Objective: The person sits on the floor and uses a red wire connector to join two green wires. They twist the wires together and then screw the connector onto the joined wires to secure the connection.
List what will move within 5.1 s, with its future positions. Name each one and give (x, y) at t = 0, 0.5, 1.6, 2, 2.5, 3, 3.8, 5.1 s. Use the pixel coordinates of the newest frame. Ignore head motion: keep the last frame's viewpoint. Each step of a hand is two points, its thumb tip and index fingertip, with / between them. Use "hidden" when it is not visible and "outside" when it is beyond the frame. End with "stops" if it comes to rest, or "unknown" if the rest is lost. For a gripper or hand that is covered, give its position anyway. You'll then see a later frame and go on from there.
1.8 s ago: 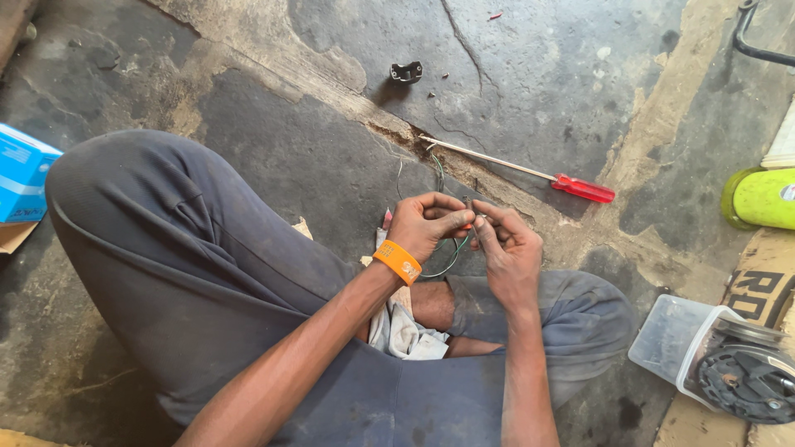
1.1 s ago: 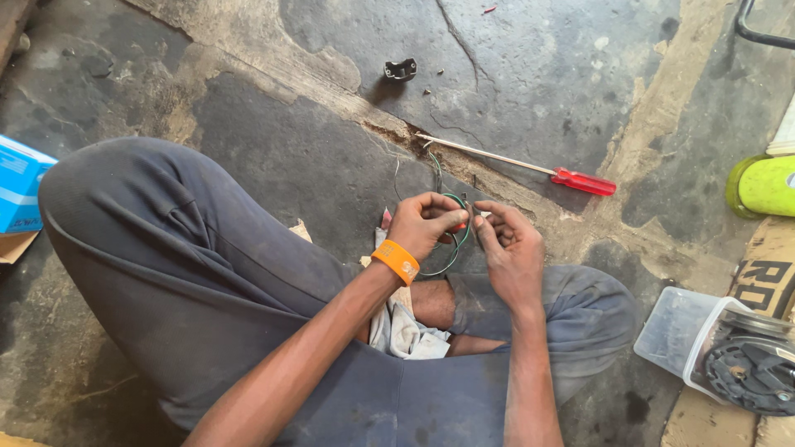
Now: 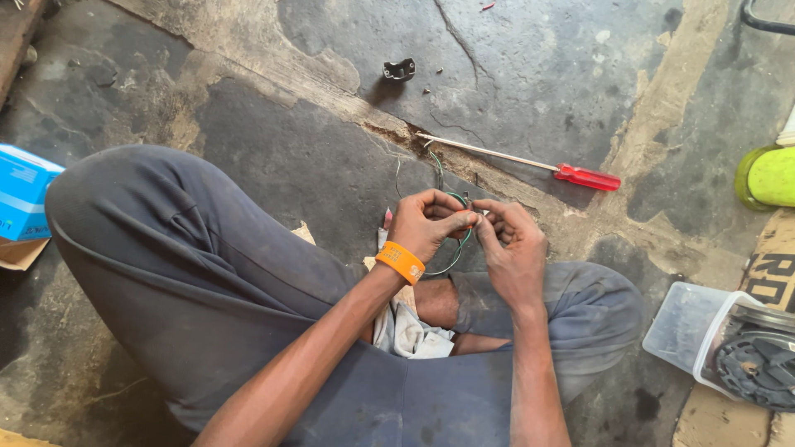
small red plastic connector: (470, 225) (449, 195) (428, 202) (445, 215) (420, 188) (449, 223) (449, 220) (438, 187)
thin dark metal blade: (473, 211) hidden hidden (465, 210) hidden hidden (460, 203) (442, 218)
left hand: (470, 214)/(463, 210) (443, 183)/(438, 180) (422, 189)/(419, 184) (447, 221)/(445, 212) (416, 182)/(411, 179) (445, 212)/(442, 209) (447, 207)/(448, 204) (427, 177)/(432, 176)
right hand: (476, 218)/(476, 204) (455, 245)/(443, 235) (457, 234)/(451, 217) (473, 220)/(472, 204) (447, 238)/(443, 228) (464, 221)/(459, 207) (467, 218)/(465, 204) (447, 241)/(442, 227)

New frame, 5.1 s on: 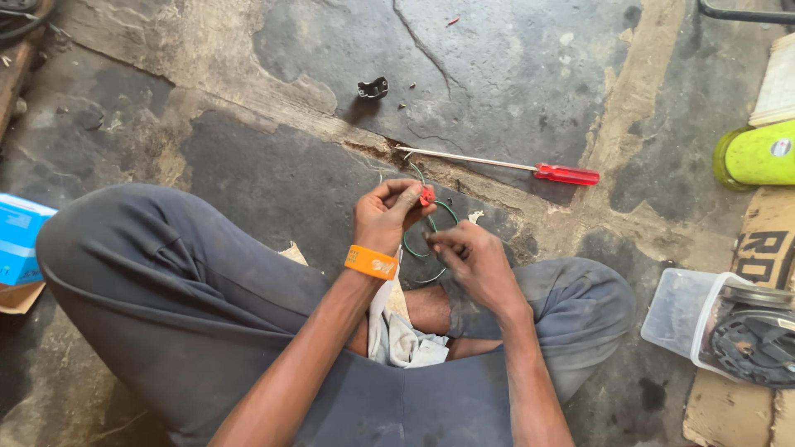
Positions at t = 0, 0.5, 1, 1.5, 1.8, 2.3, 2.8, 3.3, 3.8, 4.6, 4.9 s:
small red plastic connector: (426, 196) (447, 210) (441, 221) (449, 225) (440, 221) (462, 241) (437, 207) (443, 214) (442, 214) (439, 213) (442, 221)
thin dark metal blade: (432, 226) (463, 214) (447, 213) (469, 206) (445, 213) (482, 208) (462, 207) (455, 207) (449, 214) (456, 218) (449, 214)
left hand: (414, 188)/(419, 186) (437, 201)/(446, 195) (442, 209)/(439, 202) (444, 214)/(444, 210) (437, 209)/(437, 204) (464, 227)/(466, 227) (439, 217)/(437, 199) (446, 226)/(443, 206) (445, 225)/(442, 207) (443, 221)/(441, 207) (448, 224)/(444, 214)
right hand: (439, 249)/(432, 235) (463, 222)/(461, 208) (455, 223)/(454, 207) (475, 212)/(474, 200) (451, 221)/(448, 213) (488, 204)/(485, 196) (463, 217)/(465, 203) (465, 212)/(466, 207) (456, 224)/(459, 208) (457, 224)/(457, 211) (451, 225)/(449, 214)

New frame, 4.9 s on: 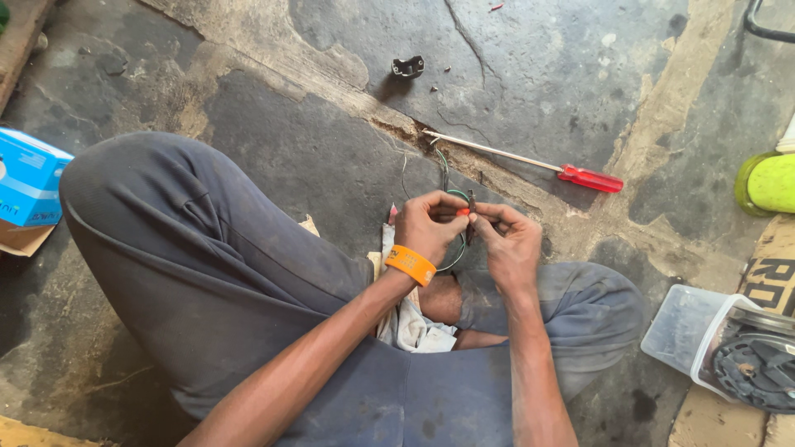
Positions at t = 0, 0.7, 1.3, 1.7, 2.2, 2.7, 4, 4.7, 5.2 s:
small red plastic connector: (463, 214) (462, 205) (496, 228) (511, 238) (515, 247) (449, 181) (432, 207) (451, 206) (464, 226)
thin dark metal blade: (471, 207) (470, 204) (514, 202) (497, 196) (492, 198) (524, 202) (498, 192) (456, 201) (469, 189)
left hand: (469, 216)/(466, 207) (464, 212)/(462, 200) (485, 229)/(491, 218) (500, 242)/(508, 227) (506, 262)/(515, 237) (449, 183)/(450, 170) (432, 210)/(430, 202) (450, 196)/(449, 190) (464, 232)/(461, 220)
right hand: (472, 218)/(471, 207) (472, 217)/(472, 204) (521, 203)/(522, 194) (504, 204)/(505, 196) (499, 205)/(500, 198) (530, 200)/(533, 189) (502, 190)/(503, 180) (459, 207)/(456, 195) (470, 191)/(470, 184)

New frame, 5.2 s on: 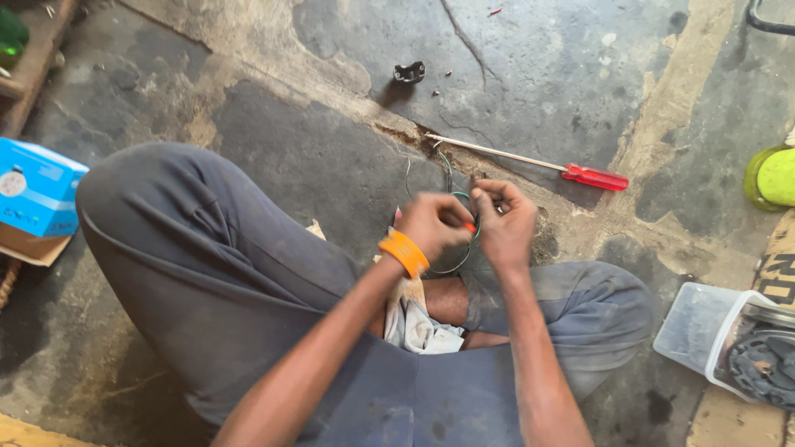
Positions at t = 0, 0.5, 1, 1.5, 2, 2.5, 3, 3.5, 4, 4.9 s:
small red plastic connector: (470, 227) (451, 190) (472, 224) (452, 196) (453, 197) (451, 196) (456, 205) (452, 195) (447, 191) (457, 197)
thin dark metal blade: (473, 190) (459, 193) (469, 186) (458, 190) (459, 190) (457, 191) (458, 189) (456, 186) (454, 187) (461, 184)
left hand: (470, 234)/(467, 222) (452, 199)/(448, 186) (474, 229)/(473, 218) (457, 200)/(451, 191) (457, 199)/(448, 195) (458, 200)/(447, 197) (464, 205)/(451, 201) (457, 200)/(448, 195) (456, 196)/(449, 190) (460, 202)/(453, 196)
right hand: (475, 192)/(475, 185) (464, 200)/(464, 189) (474, 190)/(476, 184) (462, 199)/(462, 191) stops

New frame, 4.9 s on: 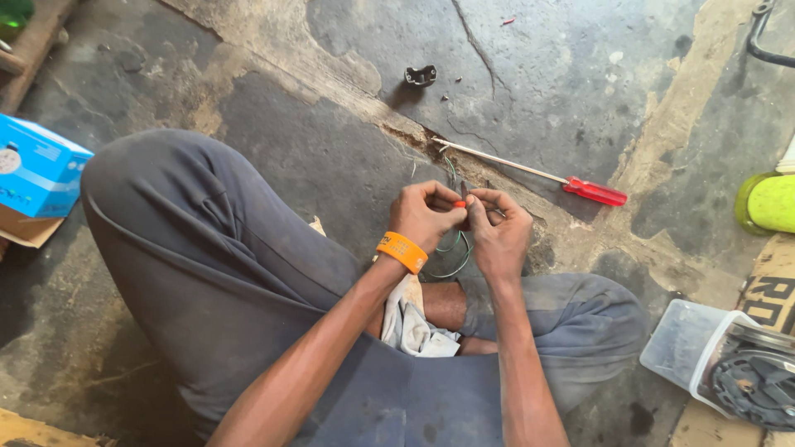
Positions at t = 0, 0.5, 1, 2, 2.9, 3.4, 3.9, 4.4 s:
small red plastic connector: (460, 204) (452, 197) (453, 197) (453, 196) (445, 185) (463, 187) (482, 189) (444, 219)
left hand: (462, 209)/(456, 202) (458, 200)/(449, 193) (457, 203)/(448, 195) (457, 202)/(451, 196) (458, 188)/(444, 184) unknown
right hand: (469, 200)/(467, 197) (466, 202)/(465, 198) (468, 201)/(467, 196) (467, 204)/(464, 200) (459, 181)/(457, 175) unknown

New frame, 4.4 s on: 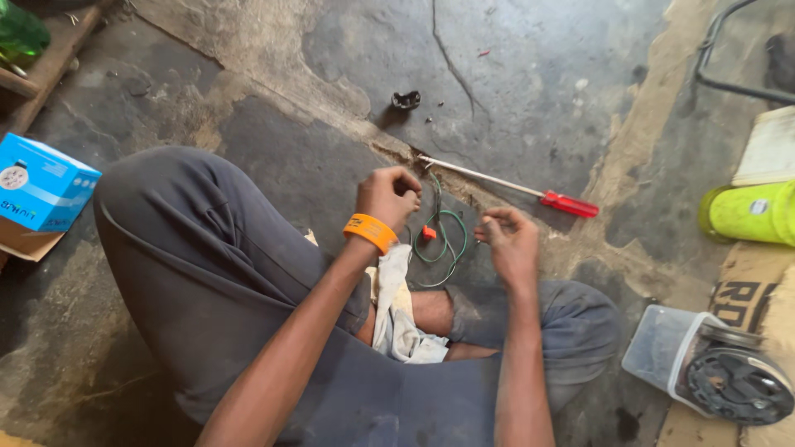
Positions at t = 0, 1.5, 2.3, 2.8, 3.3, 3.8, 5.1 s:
small red plastic connector: (429, 232) (470, 223) (462, 218) (461, 215) (442, 212) stops
thin dark metal blade: hidden (469, 211) (472, 211) (468, 213) (448, 215) (448, 224) (446, 207)
left hand: (414, 192)/(419, 189) (463, 232)/(456, 227) (457, 220)/(460, 209) (460, 222)/(461, 212) (444, 221)/(440, 207) stops
right hand: (486, 218)/(485, 214) (477, 219)/(476, 210) (474, 224)/(478, 209) (468, 228)/(474, 209) (453, 221)/(452, 212) (455, 216)/(454, 209) (452, 213)/(452, 208)

